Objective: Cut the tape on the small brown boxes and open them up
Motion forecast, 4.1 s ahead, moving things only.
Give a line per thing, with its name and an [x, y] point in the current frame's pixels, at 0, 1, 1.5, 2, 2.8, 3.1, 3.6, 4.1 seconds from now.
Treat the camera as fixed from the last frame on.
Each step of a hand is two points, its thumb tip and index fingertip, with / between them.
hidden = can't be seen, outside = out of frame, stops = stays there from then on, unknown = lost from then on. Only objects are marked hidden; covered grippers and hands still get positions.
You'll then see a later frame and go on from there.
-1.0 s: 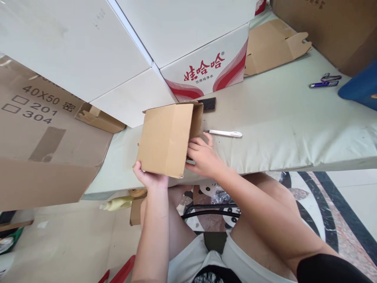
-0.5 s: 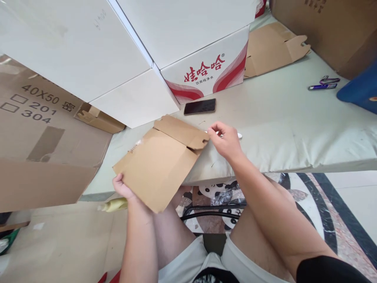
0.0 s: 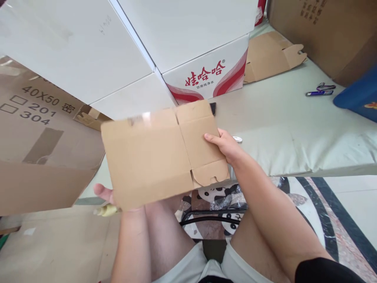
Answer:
small brown cardboard box: [165, 155] [174, 138] [317, 92] [277, 37] [221, 86] stops
small brown cardboard box: [91, 117] [91, 117] [91, 117] [91, 117] [91, 117] [91, 117] [89, 131] [115, 106]
left hand: [89, 184]/[111, 161] [141, 143]/[149, 139] [146, 142]/[152, 140] [149, 139]/[155, 138] [128, 156]/[126, 157] [121, 161]/[120, 162] [125, 158]/[124, 159] [137, 156]/[137, 160]
right hand: [202, 136]/[201, 134] [197, 152]/[200, 151] [308, 157]/[318, 167] [265, 68]/[270, 67] [145, 136]/[144, 136] [108, 135]/[105, 135] [90, 138]/[88, 136] [143, 140]/[145, 141]

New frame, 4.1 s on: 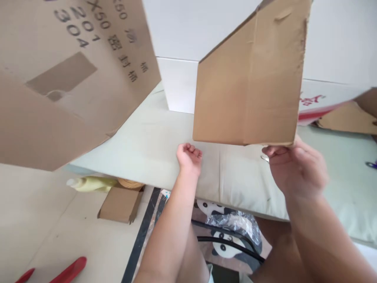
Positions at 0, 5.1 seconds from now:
small brown cardboard box: [250, 83] [270, 171]
left hand: [187, 144]/[186, 149] [227, 138]/[219, 142]
right hand: [292, 147]/[277, 146] [313, 164]/[311, 165]

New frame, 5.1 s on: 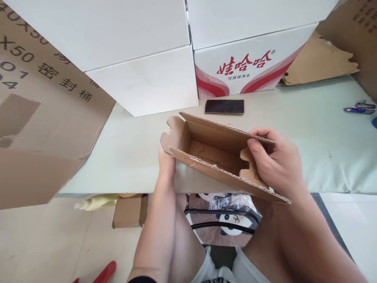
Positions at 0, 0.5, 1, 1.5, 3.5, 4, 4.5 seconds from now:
small brown cardboard box: [218, 156] [224, 153] [223, 152] [225, 153] [224, 134] [208, 146] [214, 146]
left hand: [173, 134]/[174, 139] [164, 148]/[176, 132] [177, 140]/[184, 128] [178, 150]/[183, 137] unknown
right hand: [248, 140]/[248, 141] [247, 138]/[247, 139] [247, 137]/[244, 138] [246, 138]/[245, 139] [233, 157]/[232, 126] [221, 168]/[213, 157] [237, 155]/[225, 141]

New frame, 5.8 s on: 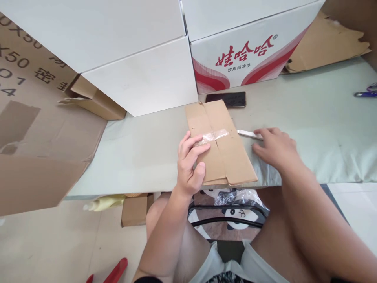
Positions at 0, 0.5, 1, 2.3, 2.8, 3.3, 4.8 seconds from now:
small brown cardboard box: [219, 144] [221, 143] [226, 146] [229, 147] stops
white utility knife: [252, 135] [306, 123] [286, 167] [314, 135] [253, 136] stops
left hand: [204, 162]/[211, 148] [206, 163]/[212, 148] [216, 169]/[222, 152] [214, 168]/[220, 151] [214, 168]/[220, 151] [217, 171]/[224, 153] [233, 186]/[214, 149]
right hand: [256, 140]/[254, 132] [285, 121]/[292, 103] [251, 153]/[244, 147] [294, 129]/[294, 114] [251, 132]/[248, 120] [230, 139]/[234, 117] [245, 135]/[237, 126]

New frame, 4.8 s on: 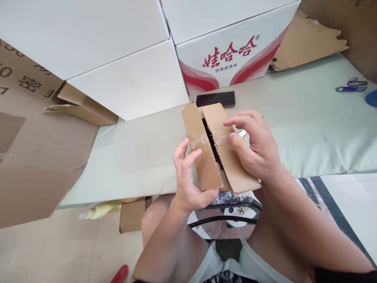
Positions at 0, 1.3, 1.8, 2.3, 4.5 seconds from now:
small brown cardboard box: [217, 148] hidden [215, 181] [197, 169] [176, 149]

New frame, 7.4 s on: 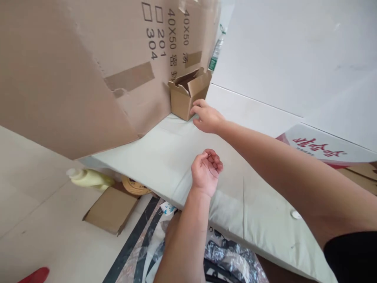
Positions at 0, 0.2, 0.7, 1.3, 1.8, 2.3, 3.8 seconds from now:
small brown cardboard box: [188, 94] [189, 95] [194, 119] [273, 195] [289, 199] [280, 198] [286, 197]
left hand: [207, 153]/[212, 155] [198, 154]/[204, 155] [161, 162]/[162, 164] [232, 150]/[236, 147] unknown
right hand: [194, 121]/[189, 116] [181, 107]/[177, 101] [217, 141]/[207, 133] [332, 238]/[329, 241] [331, 241]/[346, 232] [319, 240]/[323, 233] [338, 239]/[339, 213]

